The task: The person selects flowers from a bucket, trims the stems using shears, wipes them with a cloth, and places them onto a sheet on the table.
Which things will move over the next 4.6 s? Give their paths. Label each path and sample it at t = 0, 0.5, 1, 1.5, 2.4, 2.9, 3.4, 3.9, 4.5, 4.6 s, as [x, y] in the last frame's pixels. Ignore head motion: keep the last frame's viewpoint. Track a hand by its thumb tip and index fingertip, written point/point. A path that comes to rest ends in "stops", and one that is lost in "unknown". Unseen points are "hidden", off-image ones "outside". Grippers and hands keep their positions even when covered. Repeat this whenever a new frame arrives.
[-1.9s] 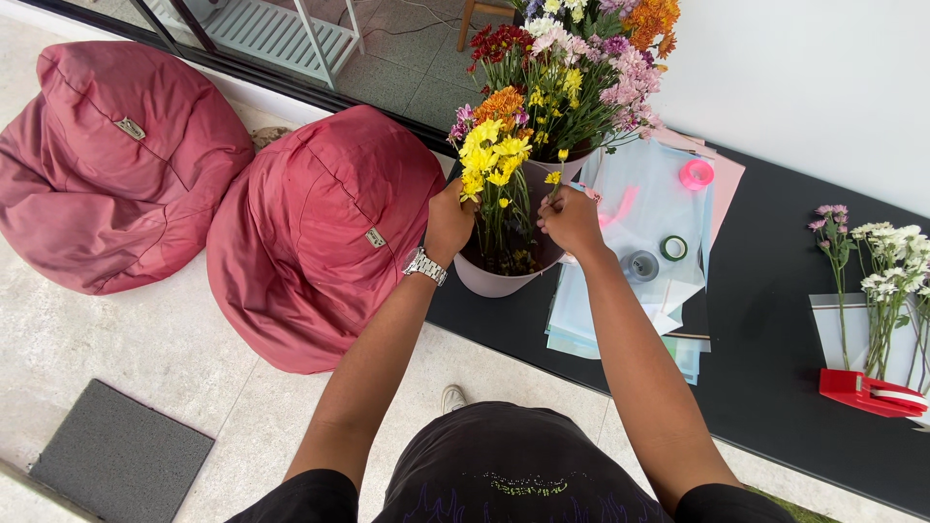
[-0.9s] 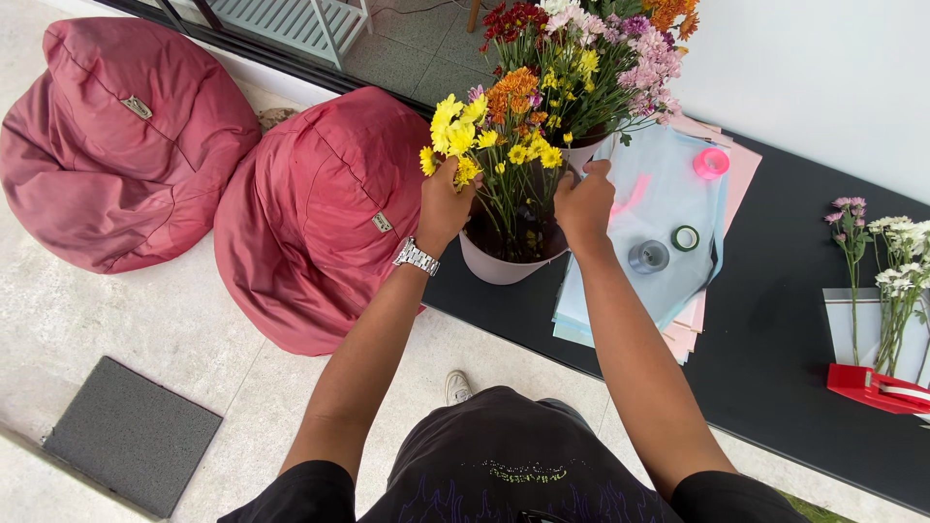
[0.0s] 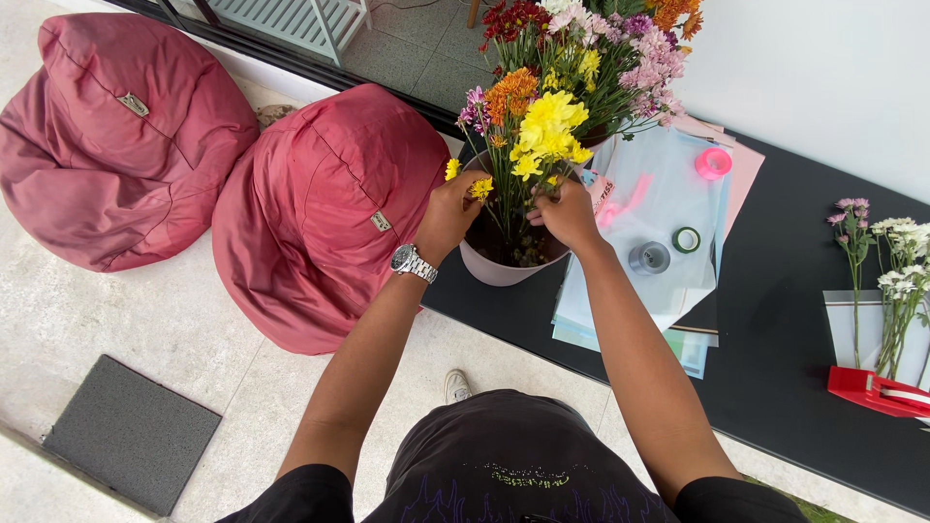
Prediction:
forked stem of fluffy yellow chrysanthemums: [541, 154] [522, 174] [510, 183] [525, 163] [476, 137] [479, 132] [474, 123] [519, 106] [532, 214] [531, 233]
left hand: [481, 201]/[488, 172] [483, 202]/[492, 176] [491, 210]/[490, 178] [502, 219]/[503, 201] [504, 177]/[510, 168] [504, 177]/[510, 169] [506, 173]/[513, 161] [547, 173]/[551, 160] [572, 256]/[570, 250] [574, 269]/[572, 267]
right hand: [538, 196]/[531, 193] [516, 230]/[518, 226] [486, 225]/[497, 246] [507, 192]/[501, 205] [523, 204]/[501, 204] [513, 224]/[531, 177] [531, 214]/[523, 182] [583, 218]/[556, 182] [601, 299]/[567, 262] [598, 305]/[565, 268]

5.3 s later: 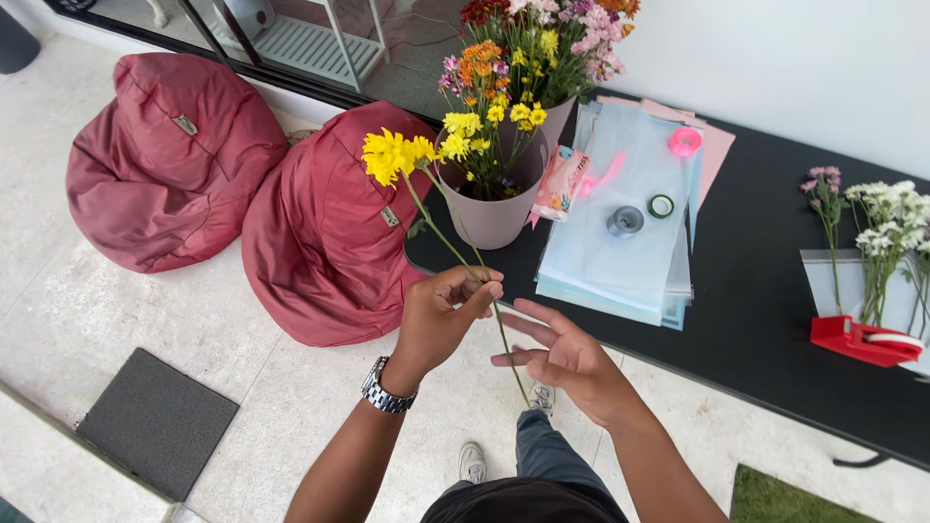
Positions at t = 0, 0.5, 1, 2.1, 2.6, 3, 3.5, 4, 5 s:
forked stem of fluffy yellow chrysanthemums: [448, 240] [742, 326] outside outside outside outside outside outside outside
left hand: [497, 285]/[501, 276] [751, 407]/[760, 400] outside outside outside outside outside outside outside
right hand: [525, 358]/[521, 302] outside/[774, 442] outside outside outside outside outside outside outside

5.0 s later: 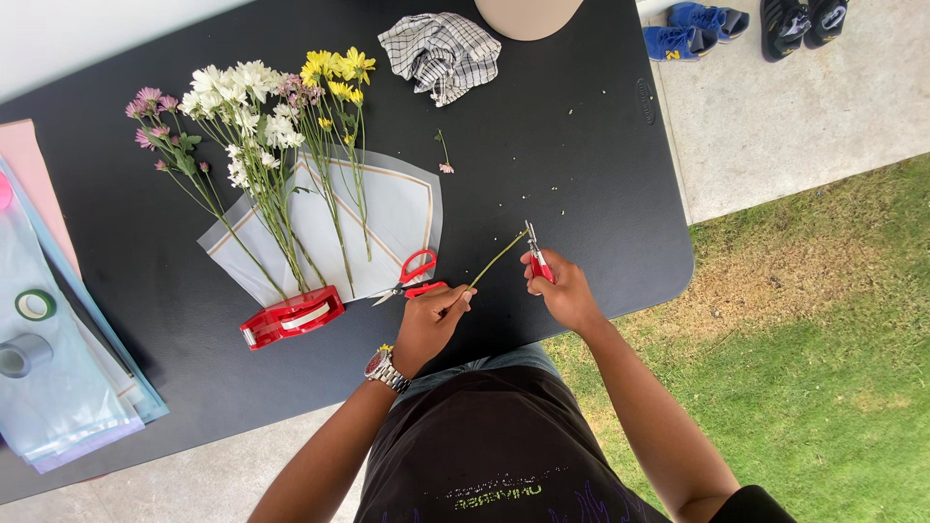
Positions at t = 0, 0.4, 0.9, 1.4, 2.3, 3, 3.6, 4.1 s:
forked stem of fluffy yellow chrysanthemums: [468, 291] [468, 290] [472, 287] [471, 289] [460, 295] [450, 305] [440, 287] [433, 266]
red-handled pruning shears: [538, 256] [536, 256] [539, 254] [540, 257] [532, 272] [541, 266] [551, 264] [552, 271]
left hand: [467, 295]/[473, 283] [469, 292]/[477, 284] [471, 289]/[479, 285] [471, 291]/[478, 293] [504, 261]/[513, 256] [511, 259]/[518, 255] [524, 246]/[519, 250] [514, 251]/[515, 258]
right hand: [534, 285]/[524, 262] [533, 286]/[525, 262] [534, 284]/[526, 261] [539, 287]/[533, 263] [534, 296]/[533, 265] [538, 291]/[544, 269] [555, 296]/[571, 261] [539, 288]/[574, 264]

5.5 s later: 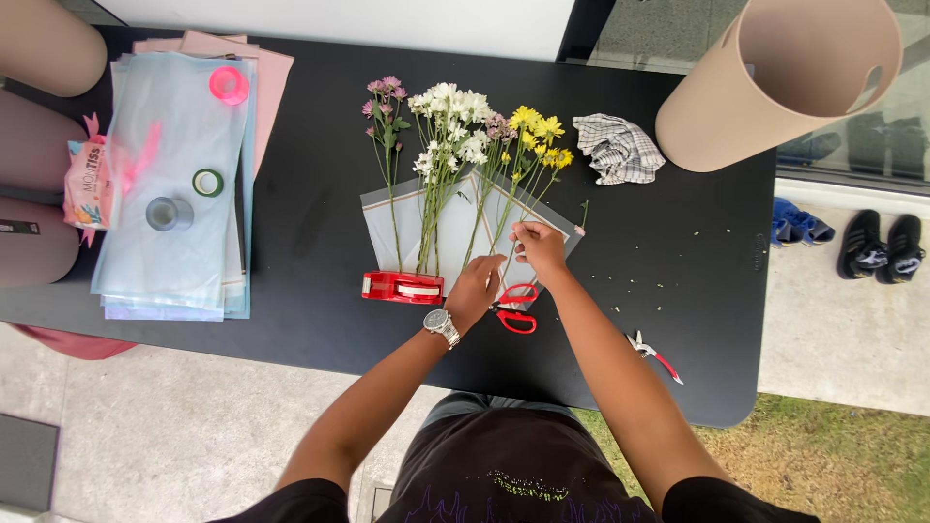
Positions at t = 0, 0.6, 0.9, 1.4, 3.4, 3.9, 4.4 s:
forked stem of fluffy yellow chrysanthemums: [526, 200] [528, 178] [519, 185] [515, 194] [522, 199] stops
left hand: [500, 273]/[511, 259] [489, 240]/[484, 247] [491, 246]/[486, 246] [483, 250]/[483, 247] unknown
right hand: [517, 227]/[514, 226] [508, 206]/[511, 205] [499, 221]/[501, 220] [500, 238]/[501, 238] [385, 408]/[390, 407] [268, 399]/[279, 400] [258, 385]/[265, 387]

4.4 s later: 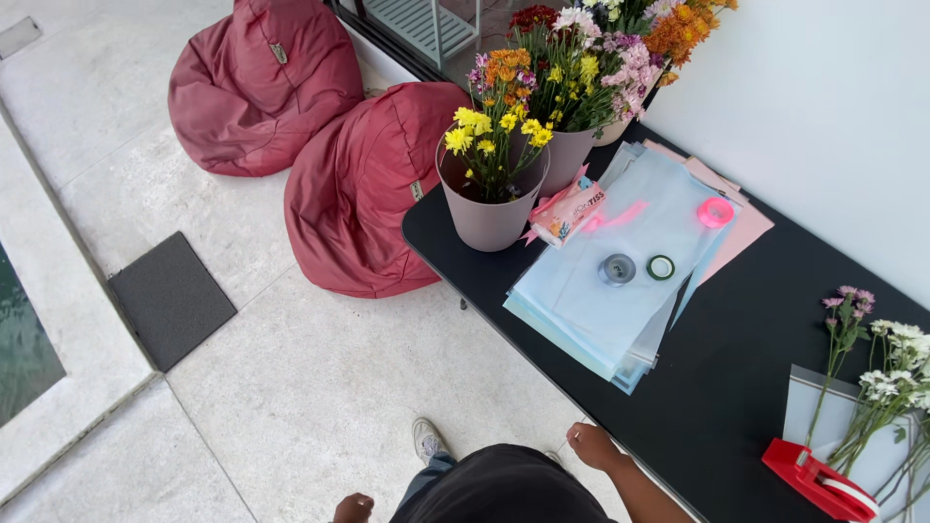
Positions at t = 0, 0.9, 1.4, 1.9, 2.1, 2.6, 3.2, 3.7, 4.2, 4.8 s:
branched stem of yellow daisies with buds: [516, 150] [516, 150] [516, 150] [516, 150] [516, 150] [561, 163] [557, 100] [555, 97] [566, 94] [533, 26]
left hand: [369, 486]/[371, 490] [406, 299]/[413, 301] [471, 143]/[487, 154] [465, 104]/[459, 73] [465, 102]/[467, 74] [481, 112]/[492, 117] [497, 119]/[505, 126] [528, 122]/[537, 111] [530, 133]/[550, 118] [530, 88]/[501, 94]
right hand: [566, 433]/[563, 438] [505, 341]/[501, 349] [522, 248]/[516, 248] [529, 147]/[526, 149] [513, 168]/[519, 175] [547, 192]/[562, 200] [543, 133]/[556, 137] [545, 129]/[559, 135] [548, 121]/[559, 124] [549, 109]/[534, 119]

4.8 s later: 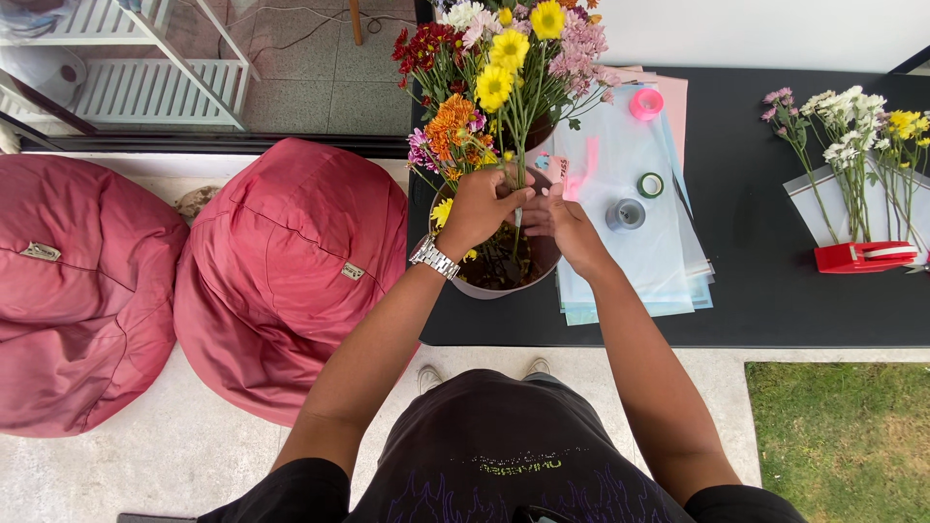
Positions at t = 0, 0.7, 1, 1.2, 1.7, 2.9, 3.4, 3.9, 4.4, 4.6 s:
branched stem of yellow daisies with buds: [519, 123] [499, 118] [499, 104] [498, 102] [536, 128] outside outside outside outside outside
left hand: [538, 180]/[506, 205] [514, 167]/[516, 161] [512, 162]/[515, 154] [512, 162]/[516, 153] [547, 201]/[561, 169] outside outside outside outside outside
right hand: [557, 181]/[523, 190] [534, 197]/[512, 194] [524, 210]/[512, 194] [527, 213]/[518, 193] [534, 250]/[524, 244] outside outside outside outside outside

